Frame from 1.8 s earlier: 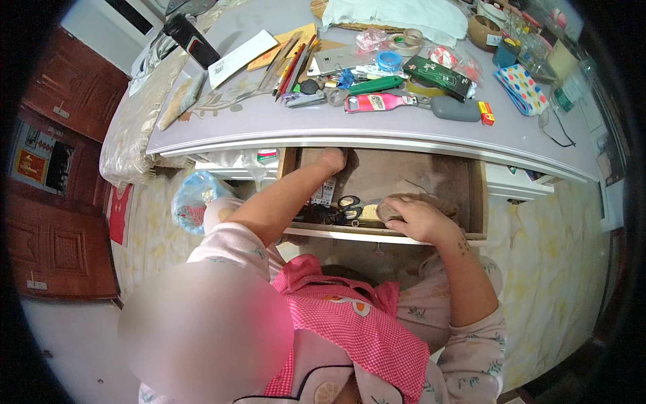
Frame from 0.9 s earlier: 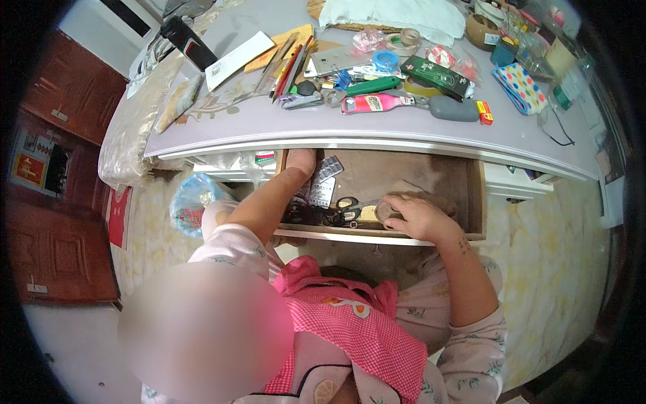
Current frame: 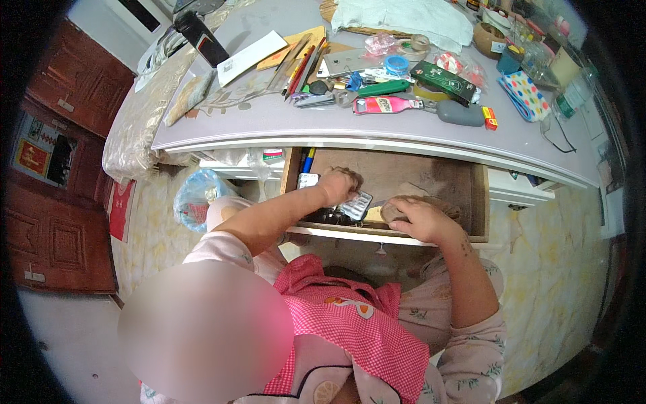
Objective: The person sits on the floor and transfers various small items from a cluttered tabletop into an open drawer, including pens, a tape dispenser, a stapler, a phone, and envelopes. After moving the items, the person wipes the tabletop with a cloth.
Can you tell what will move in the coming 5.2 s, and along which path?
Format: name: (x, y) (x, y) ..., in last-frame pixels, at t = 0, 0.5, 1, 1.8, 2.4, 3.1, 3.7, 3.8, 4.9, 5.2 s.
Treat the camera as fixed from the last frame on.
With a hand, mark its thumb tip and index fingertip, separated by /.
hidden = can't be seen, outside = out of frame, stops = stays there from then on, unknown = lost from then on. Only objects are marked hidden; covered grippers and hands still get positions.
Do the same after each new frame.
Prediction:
thin grey metal tools: (285, 63) (285, 63) (298, 48) (289, 67) hidden hidden hidden hidden hidden hidden
left hand: (354, 197)/(348, 190) (326, 101)/(324, 96) (294, 62)/(286, 61) (265, 91)/(273, 69) (325, 163)/(320, 152) (322, 164)/(319, 157) (328, 174)/(338, 163) (327, 170)/(337, 160) (299, 69)/(292, 70) (308, 72)/(295, 70)

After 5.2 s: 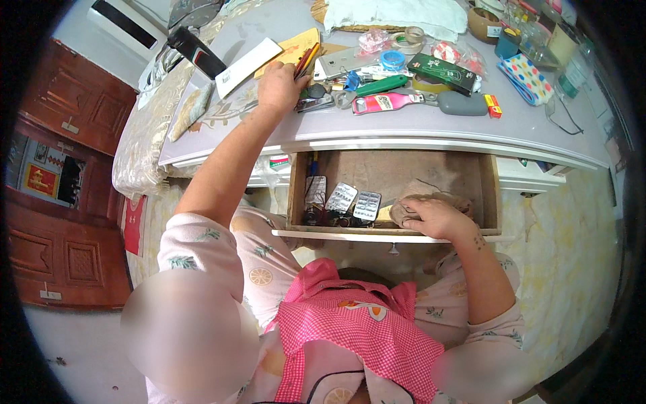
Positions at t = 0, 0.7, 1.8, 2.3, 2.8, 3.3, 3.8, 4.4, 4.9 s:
bunch of dark pens: (302, 63) (287, 62) (344, 160) (351, 158) (352, 153) (341, 160) (328, 168) stops
red pencils: (307, 60) (307, 60) (307, 60) (307, 60) (307, 60) (307, 60) (307, 60) (296, 68) (285, 51)
left hand: (303, 77)/(290, 76) (278, 79)/(272, 77) (343, 164)/(338, 159) (351, 164)/(347, 161) (353, 154)/(348, 140) (330, 154)/(329, 141) (330, 188)/(328, 181) (287, 84)/(279, 68) (279, 78)/(278, 71)

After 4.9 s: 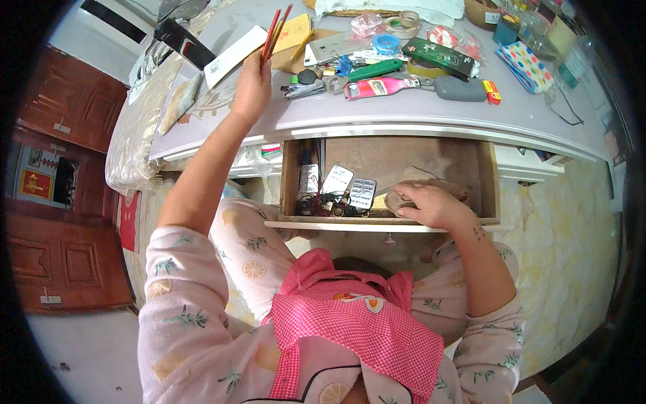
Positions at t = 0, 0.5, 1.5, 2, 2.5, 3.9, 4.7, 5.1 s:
brown cloth: (422, 192) (421, 192) (419, 189) (418, 189) (422, 187) (222, 208) (227, 199) (220, 202)
red pencils: (273, 36) (322, 157) (318, 158) stops
left hand: (268, 65)/(267, 58) (309, 183)/(313, 165) (317, 167)/(311, 139) (310, 164)/(311, 150) (285, 172)/(285, 164) (207, 203)/(227, 184) (200, 201)/(223, 182) (193, 201)/(219, 181)
right hand: (401, 211)/(397, 188) (399, 211)/(396, 189) (400, 211)/(396, 189) (401, 212)/(397, 189) (405, 211)/(403, 188) (305, 141)/(299, 133) (306, 49)/(308, 48) (267, 100)/(254, 98)

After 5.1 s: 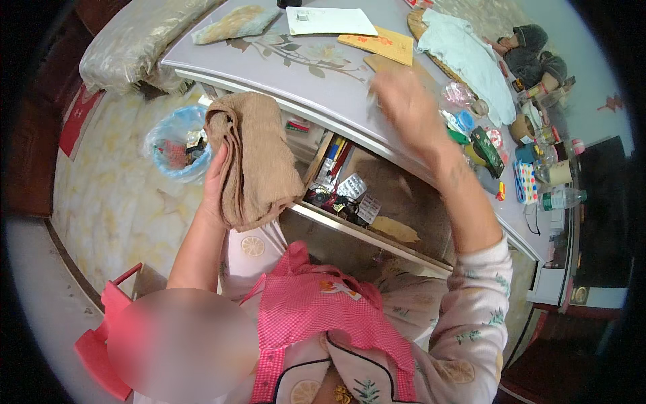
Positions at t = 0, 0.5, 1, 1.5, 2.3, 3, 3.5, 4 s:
brown cloth: (252, 159) (258, 156) (234, 47) outside (331, 124) (284, 161) (272, 163) (268, 163)
left hand: (223, 142)/(259, 134) (227, 135)/(263, 129) (211, 24)/(232, 18) (290, 9)/outside (295, 141)/(299, 114) (287, 189)/(269, 159) (275, 185)/(260, 163) (269, 179)/(258, 161)
right hand: (383, 103)/(374, 92) (344, 166)/(337, 152) (216, 297)/(199, 278) (191, 277)/(201, 264) (310, 238)/(309, 242) (300, 275)/(299, 267) (300, 279)/(291, 273) (311, 286)/(296, 278)

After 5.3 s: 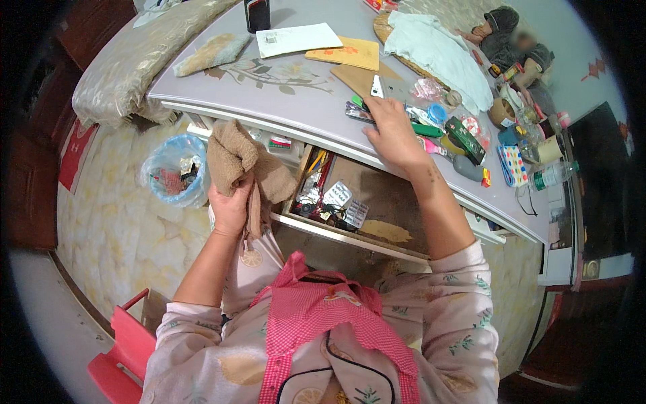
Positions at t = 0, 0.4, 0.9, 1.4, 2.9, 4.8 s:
metal clippers and small black round item: (358, 112) (358, 121) (357, 108) (364, 110) (369, 229) (377, 229)
small blue tool: (403, 115) (403, 115) (403, 115) (403, 115) (403, 115) (418, 194)
right hand: (372, 125)/(369, 103) (365, 127)/(366, 113) (370, 118)/(361, 99) (373, 106)/(364, 89) (378, 231)/(366, 211) (427, 188)/(434, 183)

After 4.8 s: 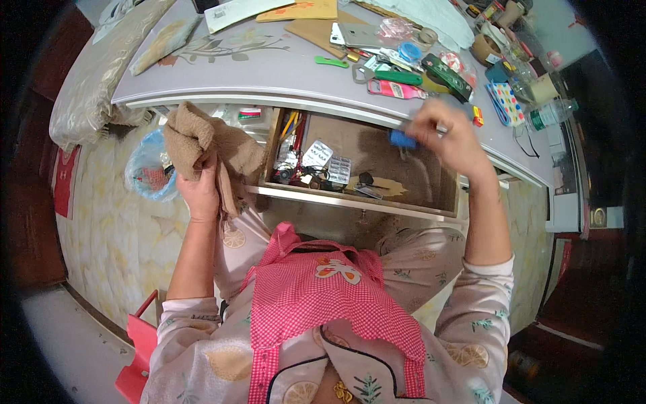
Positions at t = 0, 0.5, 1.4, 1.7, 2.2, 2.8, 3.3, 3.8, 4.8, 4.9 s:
small blue tool: (402, 139) (408, 189) stops
green-handled tool: (394, 77) (394, 77) (391, 74) (388, 75) (407, 86) (432, 167) (431, 162) (434, 163) (440, 174) (440, 174)
right hand: (411, 131)/(419, 125) (416, 185)/(418, 182) (414, 94)/(411, 83) (408, 80)/(402, 74) (424, 99)/(419, 86) (431, 170)/(434, 166) (435, 169)/(435, 159) (438, 170)/(434, 162) (418, 105)/(411, 93) (414, 110)/(410, 98)

